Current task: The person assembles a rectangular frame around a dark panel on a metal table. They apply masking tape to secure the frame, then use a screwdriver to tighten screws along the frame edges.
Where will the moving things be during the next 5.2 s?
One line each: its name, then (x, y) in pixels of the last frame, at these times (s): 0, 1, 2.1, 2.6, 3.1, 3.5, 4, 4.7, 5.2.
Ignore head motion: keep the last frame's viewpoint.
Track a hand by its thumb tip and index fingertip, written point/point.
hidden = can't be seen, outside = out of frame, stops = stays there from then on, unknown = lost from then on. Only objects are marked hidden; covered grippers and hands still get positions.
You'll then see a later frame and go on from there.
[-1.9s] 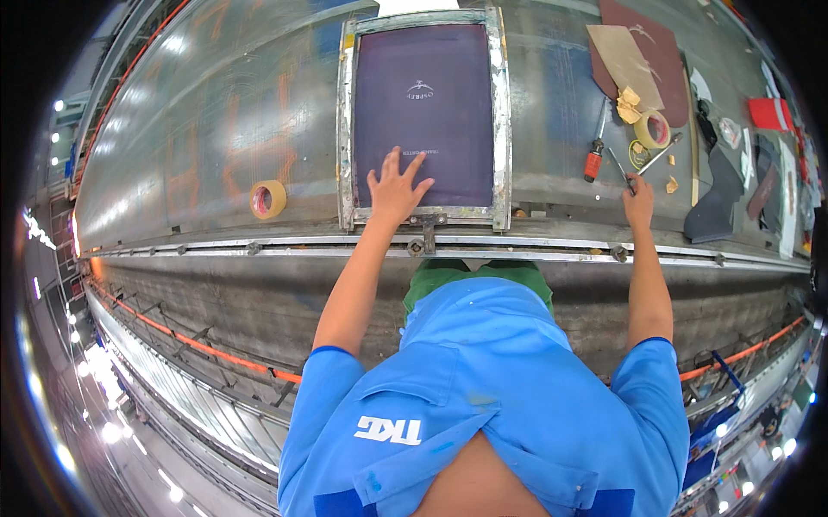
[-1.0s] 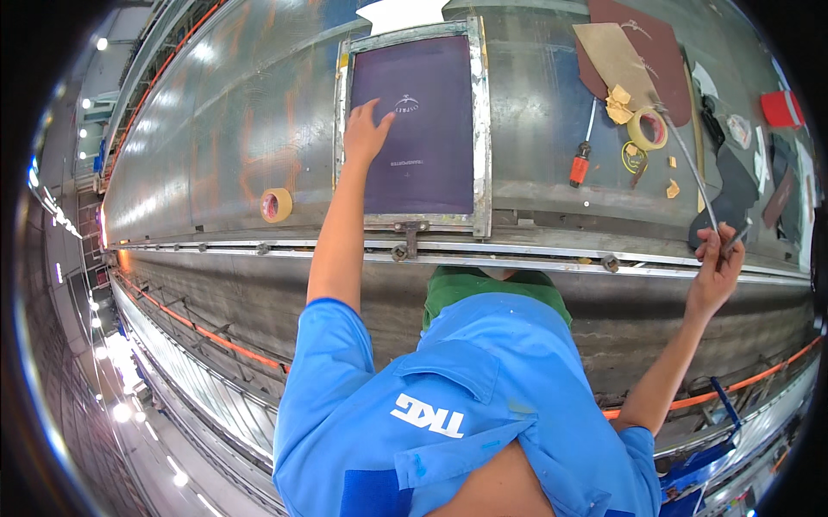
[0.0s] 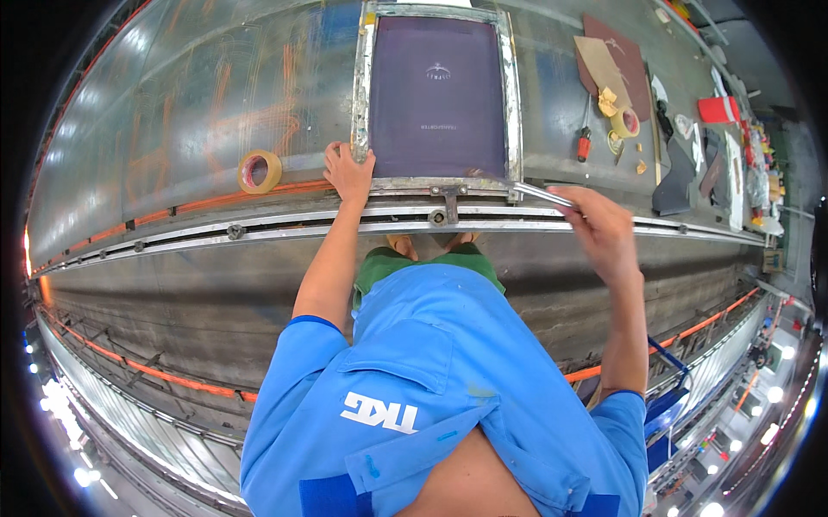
metal T-handle socket wrench: (541, 194) (468, 170) (462, 174) (462, 183) (448, 178) (506, 190) (489, 191) (507, 179) (502, 181)
left hand: (371, 153)/(349, 146) (461, 184)/(450, 160) (462, 185)/(450, 180) (454, 193)/(453, 182) (425, 139)/(441, 145) (433, 186)/(427, 167) (426, 166)/(426, 148) (501, 189)/(485, 182) (500, 190)/(487, 179)
right hand: (563, 209)/(560, 192) (476, 175)/(483, 158) (461, 183)/(479, 173) (460, 187)/(481, 182) (470, 185)/(474, 172) (532, 193)/(535, 187) (512, 184)/(515, 172) (504, 185)/(521, 183) (502, 188)/(519, 189)

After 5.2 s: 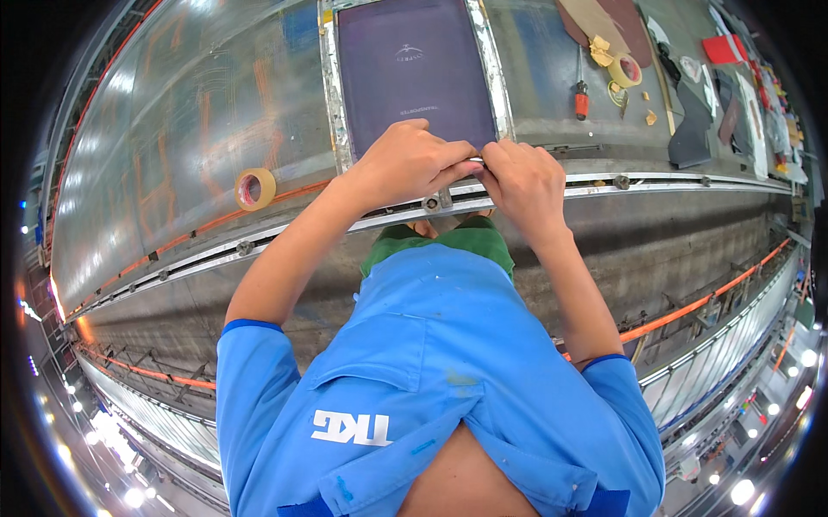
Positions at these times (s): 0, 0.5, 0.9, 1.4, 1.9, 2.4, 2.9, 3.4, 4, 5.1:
metal T-handle socket wrench: (476, 160) (471, 147) (464, 146) (471, 131) (473, 132) (478, 133) (458, 135) (455, 135) (544, 154) (638, 116)
left hand: (474, 171)/(461, 160) (477, 125)/(467, 131) (483, 96)/(485, 90) (508, 91)/(510, 91) (509, 95)/(517, 95) (516, 97)/(522, 95) (502, 95)/(508, 94) (495, 75)/(499, 72) (508, 172)/(509, 162) (623, 128)/(623, 119)
right hand: (479, 168)/(496, 166) (469, 167)/(483, 158) (462, 166)/(451, 169) (463, 152)/(452, 152) (465, 152)/(455, 149) (462, 154)/(454, 150) (446, 155)/(438, 150) (442, 153)/(438, 152) (617, 149)/(596, 146) (628, 192)/(629, 194)

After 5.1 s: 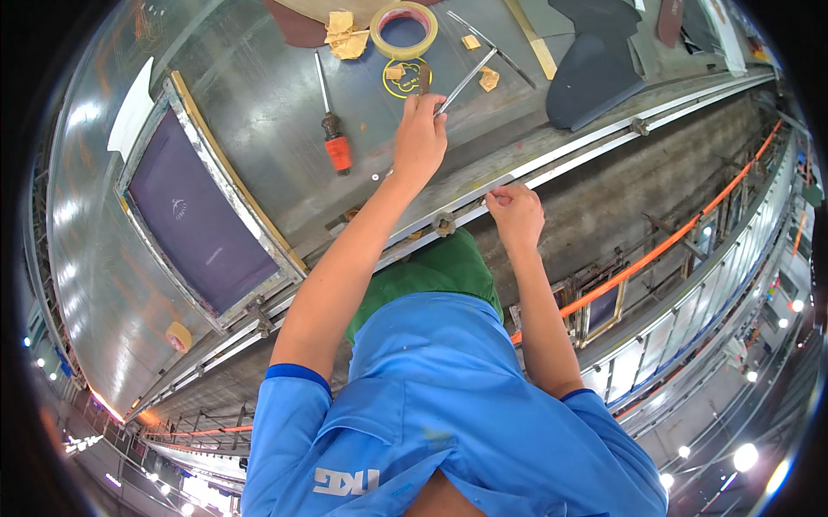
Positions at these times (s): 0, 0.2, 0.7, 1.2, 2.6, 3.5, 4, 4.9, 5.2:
metal T-handle socket wrench: (455, 92) (466, 84) (475, 86) (465, 103) stops
rusty flat blade knife: (424, 80) (424, 80) (424, 80) (424, 80) (426, 72) (237, 412) (253, 432) (322, 490) (344, 492)
small metal bolt: hidden hidden (504, 190) (455, 233) hidden (235, 303) (250, 318) (314, 428) (326, 448)
left hand: (444, 116)/(441, 101) (456, 107)/(453, 94) (463, 111)/(463, 95) (443, 229)/(454, 205) (334, 238)/(336, 219) (217, 317)/(219, 302) (233, 329)/(235, 328) (300, 441)/(307, 428) (352, 464)/(341, 470)
right hand: (490, 196)/(496, 195) (488, 195)/(494, 195) (507, 196)/(512, 195) (456, 239)/(479, 213) (425, 87)/(439, 74) (266, 332)/(244, 324) (281, 354)/(270, 347) (334, 442)/(330, 430) (346, 450)/(348, 438)

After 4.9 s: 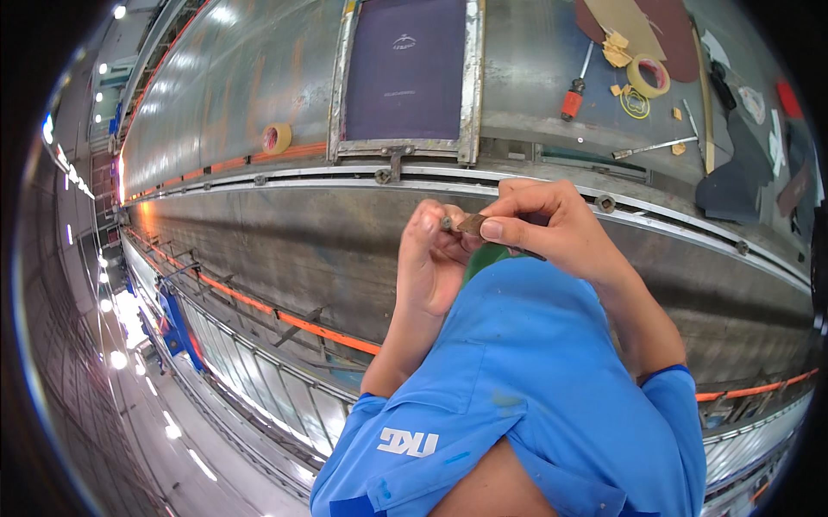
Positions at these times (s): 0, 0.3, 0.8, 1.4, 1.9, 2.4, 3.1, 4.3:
rusty flat blade knife: (485, 229) (455, 282) (380, 338) (374, 343) (369, 348) (383, 348) (377, 335) (352, 361)
small metal bolt: (446, 224) (401, 276) (349, 336) (348, 346) (356, 345) (366, 355) (324, 356) (336, 355)
left hand: (418, 222)/(428, 224) (416, 314)/(393, 313) (329, 335)/(341, 339) (330, 344)/(340, 347) (345, 345)/(347, 348) (349, 348)/(355, 351) (313, 362)/(320, 358) (327, 362)/(330, 355)
right hand: (488, 231)/(478, 229) (439, 285)/(440, 282) (368, 351)/(356, 345) unknown

